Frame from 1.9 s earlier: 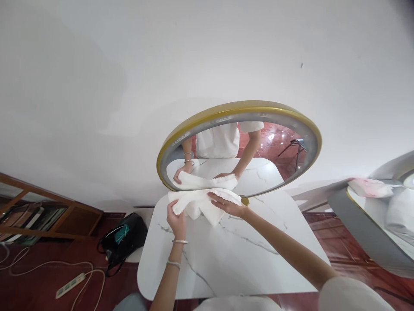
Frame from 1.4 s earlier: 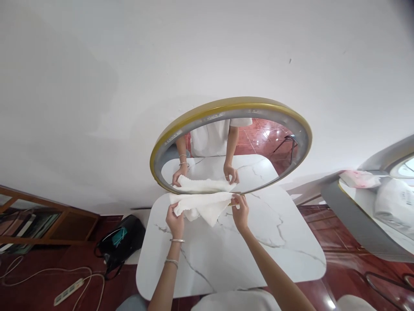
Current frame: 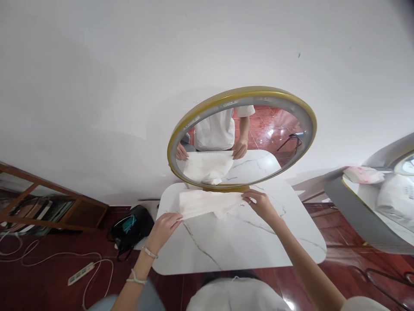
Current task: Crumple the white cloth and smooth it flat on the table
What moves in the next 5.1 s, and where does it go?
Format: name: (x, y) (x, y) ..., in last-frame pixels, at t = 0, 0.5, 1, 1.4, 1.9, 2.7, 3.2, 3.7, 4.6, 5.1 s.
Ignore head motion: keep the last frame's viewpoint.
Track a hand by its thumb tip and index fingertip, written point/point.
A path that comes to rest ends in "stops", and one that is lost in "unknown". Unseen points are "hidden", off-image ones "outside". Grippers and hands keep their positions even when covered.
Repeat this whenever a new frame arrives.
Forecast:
white cloth: (210, 203) (213, 227) (303, 258) (280, 232) (284, 227) (279, 212) (280, 212) (282, 224) (278, 215) (269, 228)
left hand: (182, 220)/(184, 219) (154, 235)/(150, 241) (245, 218)/(238, 219) (247, 192)/(248, 196) (267, 209)/(265, 198) (264, 191)/(260, 182) (271, 198)/(268, 187) (278, 236)/(276, 218) (264, 215)/(265, 205) (250, 230)/(253, 219)
right hand: (244, 196)/(240, 199) (277, 221)/(272, 220) (371, 241)/(368, 237) (299, 195)/(298, 197) (293, 183)/(288, 179) (275, 188)/(274, 179) (268, 187)/(269, 177) (277, 203)/(277, 193) (286, 209)/(288, 199) (280, 226)/(279, 217)

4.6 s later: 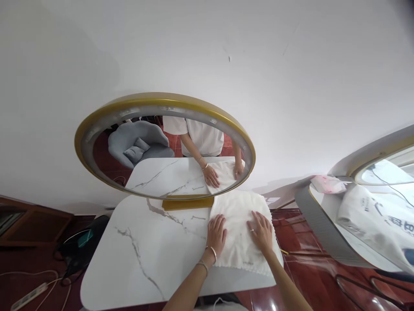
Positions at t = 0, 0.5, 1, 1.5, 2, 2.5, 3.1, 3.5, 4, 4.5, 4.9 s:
white cloth: (240, 230) (229, 245) (219, 252) (186, 252) (191, 250) (188, 253) (151, 261) (142, 231) (141, 226) (138, 241) (141, 229)
left hand: (225, 230)/(227, 219) (208, 248)/(213, 235) (203, 260)/(207, 249) (168, 264)/(173, 251) (174, 258)/(180, 247) (169, 260)/(175, 252) (131, 270)/(138, 261) (125, 230)/(131, 223) (128, 221)/(131, 214) (135, 220)/(132, 209) (139, 206)/(136, 196)
right hand: (249, 223)/(252, 212) (239, 242)/(241, 232) (229, 233)/(231, 222) (197, 234)/(190, 221) (198, 228)/(196, 219) (196, 233)/(193, 223) (153, 244)/(153, 229) (141, 217)/(145, 206) (147, 206)/(149, 197) (141, 225)/(143, 213) (144, 210)/(148, 199)

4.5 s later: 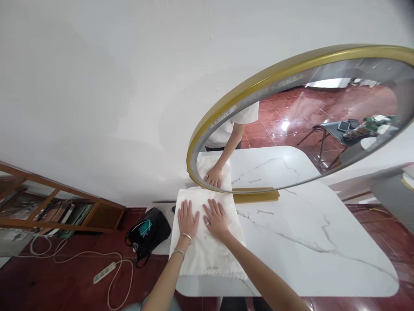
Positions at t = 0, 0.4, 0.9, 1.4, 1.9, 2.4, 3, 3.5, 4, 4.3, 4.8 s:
white cloth: (205, 232) (203, 221) (205, 246) (211, 256) (217, 247) (230, 257) (233, 252) (235, 227) (232, 202) (234, 195) (238, 186)
left hand: (196, 211)/(191, 201) (196, 198)/(191, 188) (195, 249)/(190, 234) (197, 264)/(194, 247) (196, 231)/(195, 226) (208, 224)/(206, 218) (207, 216)/(205, 216) (207, 205)/(205, 202) (209, 188)/(204, 188) (202, 182)/(199, 184) (213, 179)/(192, 175)
right hand: (205, 216)/(203, 205) (203, 201)/(203, 192) (205, 228)/(202, 215) (214, 243)/(210, 231) (223, 226)/(218, 218) (249, 224)/(249, 212) (248, 214)/(245, 214) (257, 206)/(253, 199) (244, 191)/(242, 185) (245, 185)/(249, 175) (250, 184)/(254, 181)

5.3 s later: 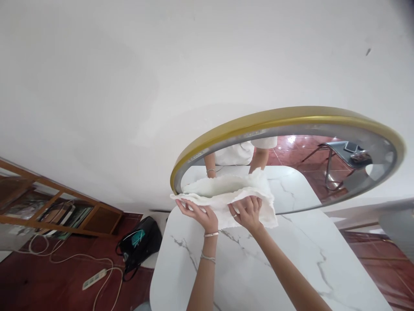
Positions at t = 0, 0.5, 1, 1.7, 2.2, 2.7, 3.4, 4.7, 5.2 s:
white cloth: (224, 209) (225, 207) (223, 208) (224, 208) (223, 197) (228, 183) (231, 183) (291, 186) (271, 216)
left hand: (201, 203)/(182, 198) (205, 200)/(196, 189) (200, 200)/(196, 201) (195, 201)/(195, 201) (186, 188)/(183, 189) (179, 170)/(177, 171) (186, 166)/(183, 164) (299, 192)/(313, 186) (261, 218)/(276, 216)
right hand: (230, 203)/(233, 201) (229, 199)/(225, 199) (231, 196)/(225, 198) (238, 196)/(232, 198) (237, 182)/(231, 182) (241, 155)/(235, 149) (257, 151)/(243, 146) unknown

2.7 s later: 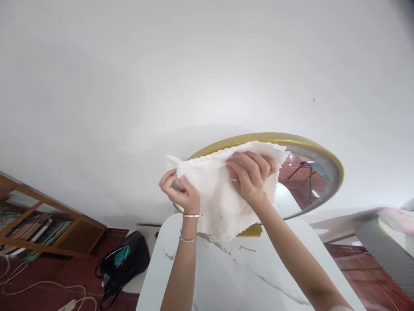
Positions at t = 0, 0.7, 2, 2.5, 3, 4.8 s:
white cloth: (221, 188) (224, 188) (274, 194) (261, 226) (265, 225) (257, 222)
left hand: (181, 177)/(179, 178) (187, 174)/(184, 172) (281, 200)/(290, 194) (252, 228)/(265, 226) (254, 223)/(268, 225) (242, 225)/(249, 219)
right hand: (232, 166)/(227, 161) (243, 163)/(233, 158) unknown

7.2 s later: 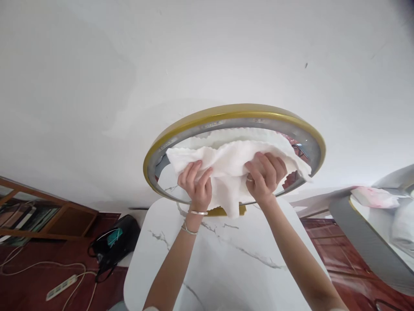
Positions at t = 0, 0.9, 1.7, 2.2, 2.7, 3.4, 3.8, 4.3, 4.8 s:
white cloth: (230, 173) (215, 192) (207, 206) (203, 198) (200, 172) (197, 177) (193, 197) (204, 211) (205, 213)
left hand: (204, 176)/(207, 169) (213, 196)/(198, 187) (202, 207)/(193, 209) (194, 201)/(190, 202) (188, 178)/(165, 166) (186, 180)/(171, 168) (186, 203)/(182, 204) (184, 206)/(169, 199) (179, 208)/(174, 205)
right hand: (249, 172)/(245, 163) (222, 194)/(221, 184) (218, 202)/(215, 200) (218, 195)/(208, 194) (218, 172)/(204, 166) (215, 178)/(201, 172) (205, 200)/(197, 194) (225, 213)/(222, 210) (235, 212)/(234, 209)

